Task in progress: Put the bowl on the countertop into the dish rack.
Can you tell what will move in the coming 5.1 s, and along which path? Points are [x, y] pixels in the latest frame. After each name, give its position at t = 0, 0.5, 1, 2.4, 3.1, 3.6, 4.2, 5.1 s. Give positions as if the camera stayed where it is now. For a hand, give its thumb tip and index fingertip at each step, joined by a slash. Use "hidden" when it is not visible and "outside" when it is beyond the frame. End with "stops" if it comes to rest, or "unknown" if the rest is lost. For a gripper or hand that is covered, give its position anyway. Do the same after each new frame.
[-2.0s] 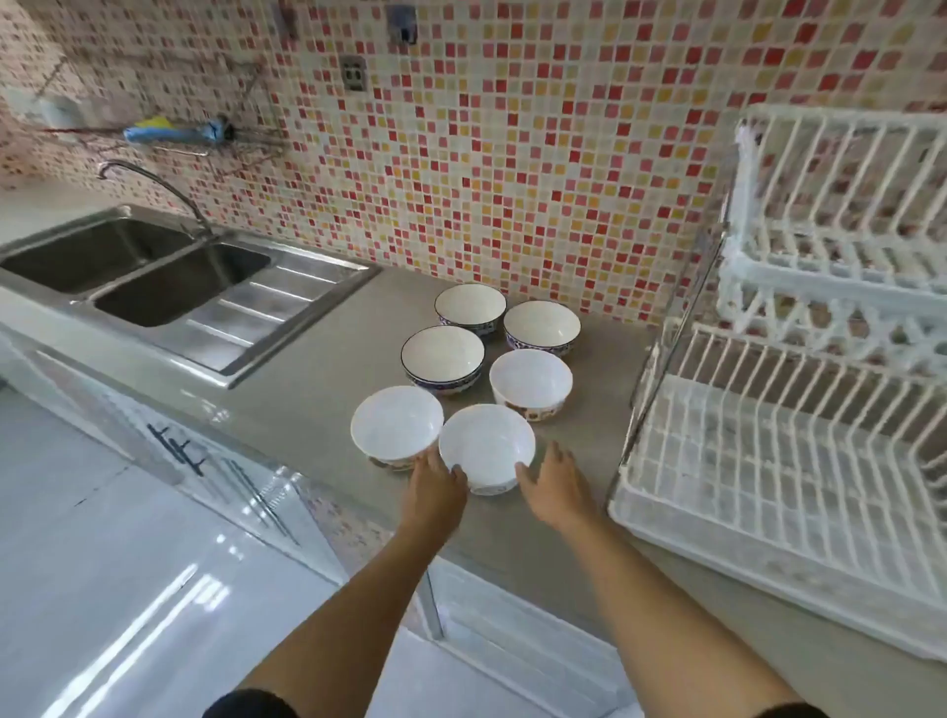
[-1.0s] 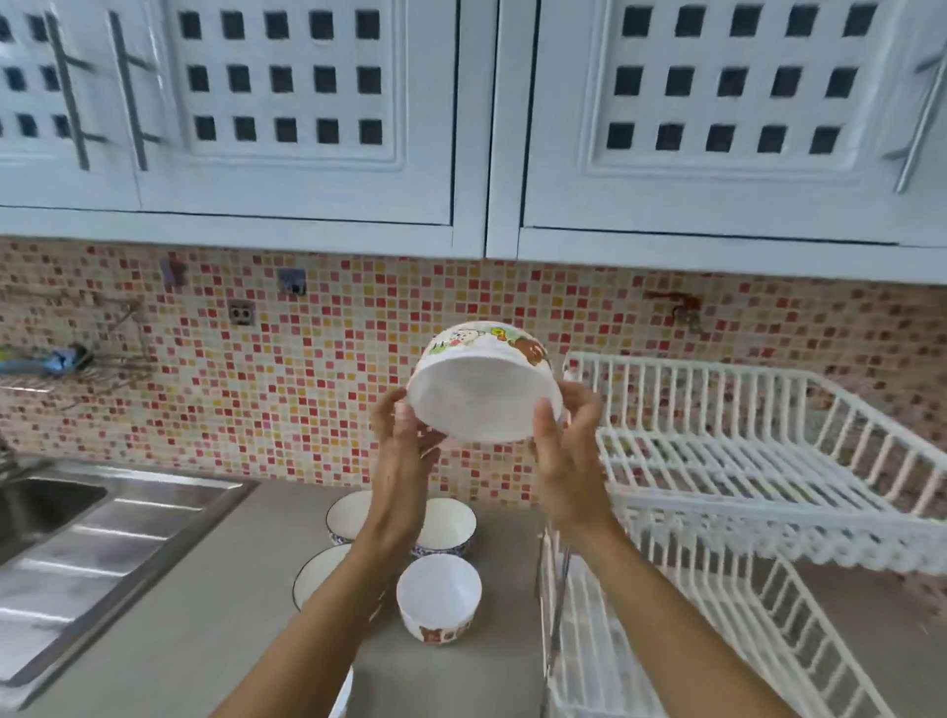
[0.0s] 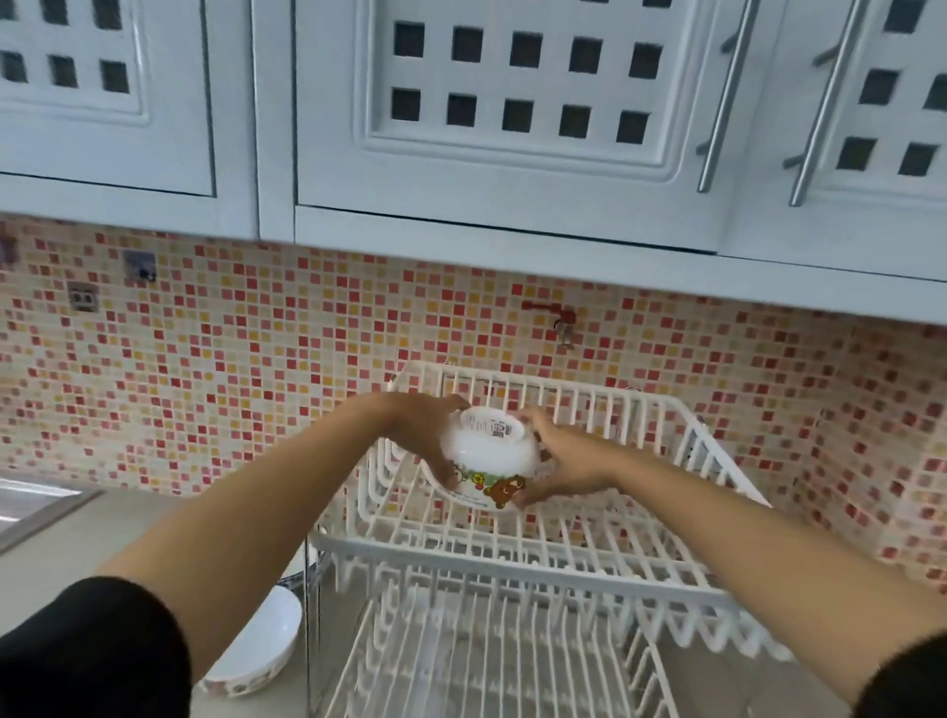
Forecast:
white cartoon bowl with green band: [490, 457] [473, 459] [450, 480] stops
white cartoon bowl with lettering: outside outside outside outside [466, 374] [466, 442] stops
left hand: [457, 486]/[476, 407] [423, 478]/[451, 404] [220, 400]/[244, 350] outside [448, 342]/[424, 354] [467, 428]/[438, 400] [359, 358]/[344, 330] [160, 649]/[161, 656]
right hand: [507, 505]/[507, 413] [493, 506]/[493, 408] [263, 406]/[298, 328] [38, 406]/[152, 420] [453, 412]/[514, 343] [464, 485]/[502, 422] [394, 399]/[455, 356] [269, 598]/[301, 587]

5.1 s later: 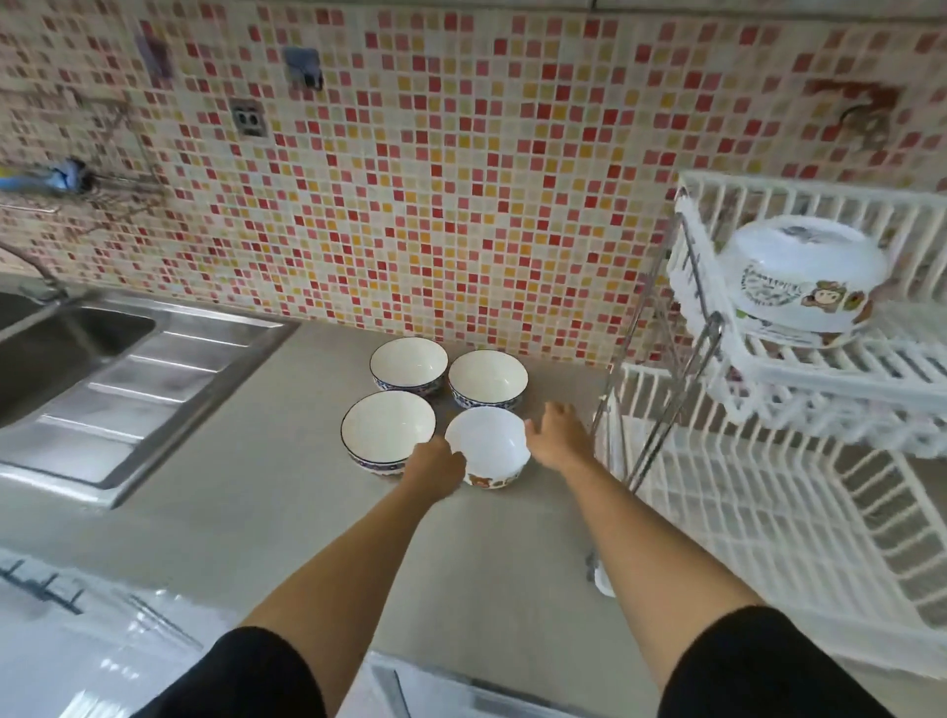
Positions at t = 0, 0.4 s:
right hand: [530, 419]/[547, 412] [532, 439]/[540, 430]

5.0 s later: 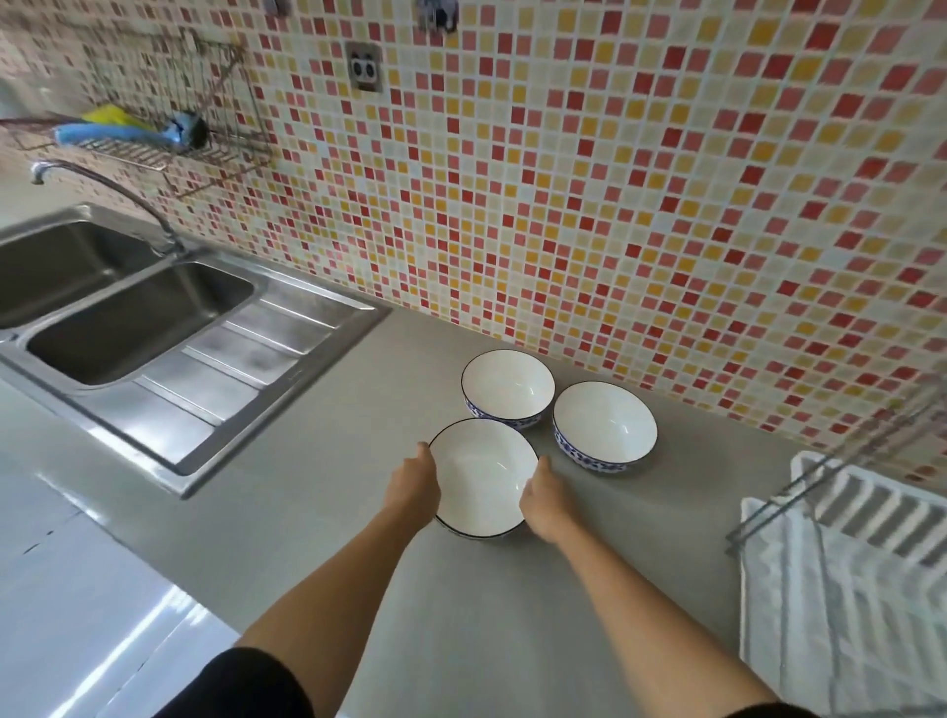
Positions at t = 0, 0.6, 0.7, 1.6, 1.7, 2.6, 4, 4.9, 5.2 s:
blue geometric patterned bowl: [481, 477] outside hidden hidden hidden hidden outside stops
left hand: [415, 474]/[417, 456] [403, 465]/[409, 392] [430, 453]/[441, 350] unknown
right hand: [534, 484]/[535, 472] [662, 527]/[677, 490] [787, 542]/[833, 519] unknown

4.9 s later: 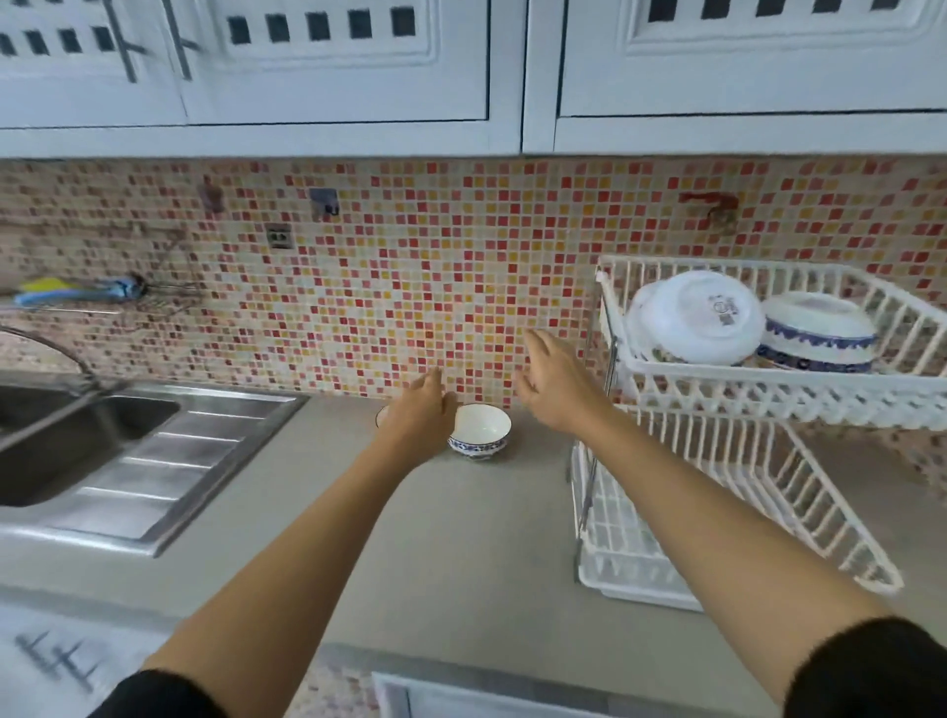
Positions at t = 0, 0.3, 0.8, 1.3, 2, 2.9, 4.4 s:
blue floral bowl: [478, 429] [478, 429] [478, 429] [482, 427] [436, 453] [887, 140] [884, 302]
left hand: [451, 390]/[435, 367] [440, 461]/[426, 443] [452, 434]/[436, 439] [462, 437]/[451, 447] [399, 418]/[392, 425] [791, 153]/[744, 138] [840, 347]/[796, 265]
right hand: [516, 365]/[529, 322] [501, 424]/[518, 405] [496, 419]/[520, 419] [508, 441]/[518, 439] [483, 455]/[488, 426] outside [881, 356]/[842, 273]

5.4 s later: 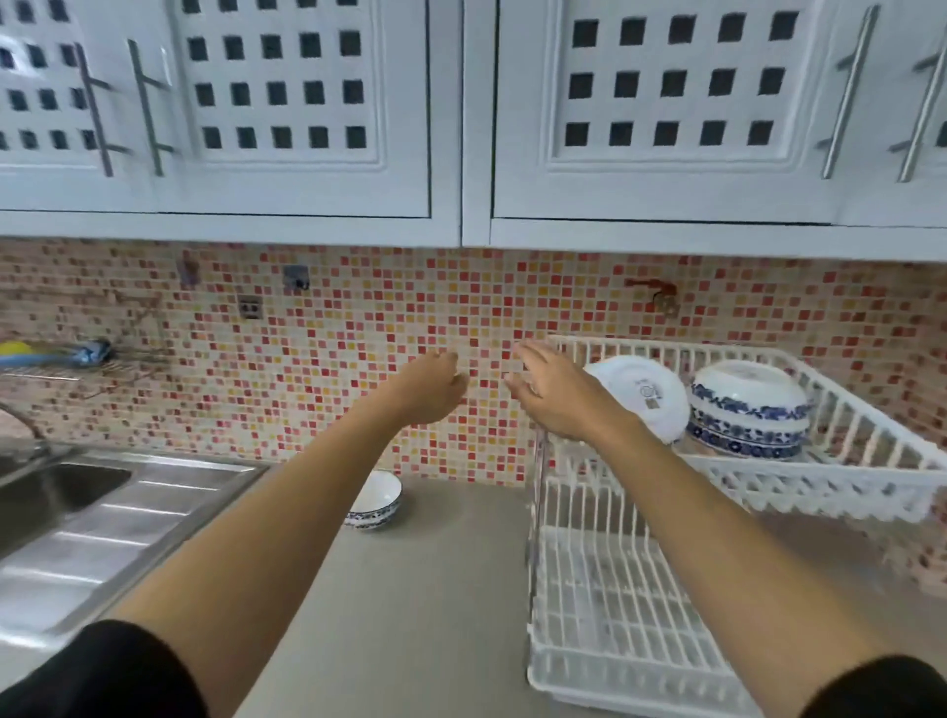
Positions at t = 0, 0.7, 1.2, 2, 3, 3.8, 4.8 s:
blue floral bowl: [371, 500] [371, 500] [367, 491] [343, 499] [593, 305] [797, 385] [796, 411]
left hand: [467, 371]/[456, 350] [321, 490]/[307, 489] [346, 492]/[324, 491] [299, 490]/[297, 496] [530, 283]/[539, 252] [806, 440]/[737, 329] [789, 457]/[754, 358]
right hand: [507, 371]/[516, 339] [376, 478]/[397, 469] [384, 490]/[406, 491] [380, 508]/[387, 482] [665, 322]/[646, 285] [836, 447]/[829, 320] [827, 474]/[815, 353]

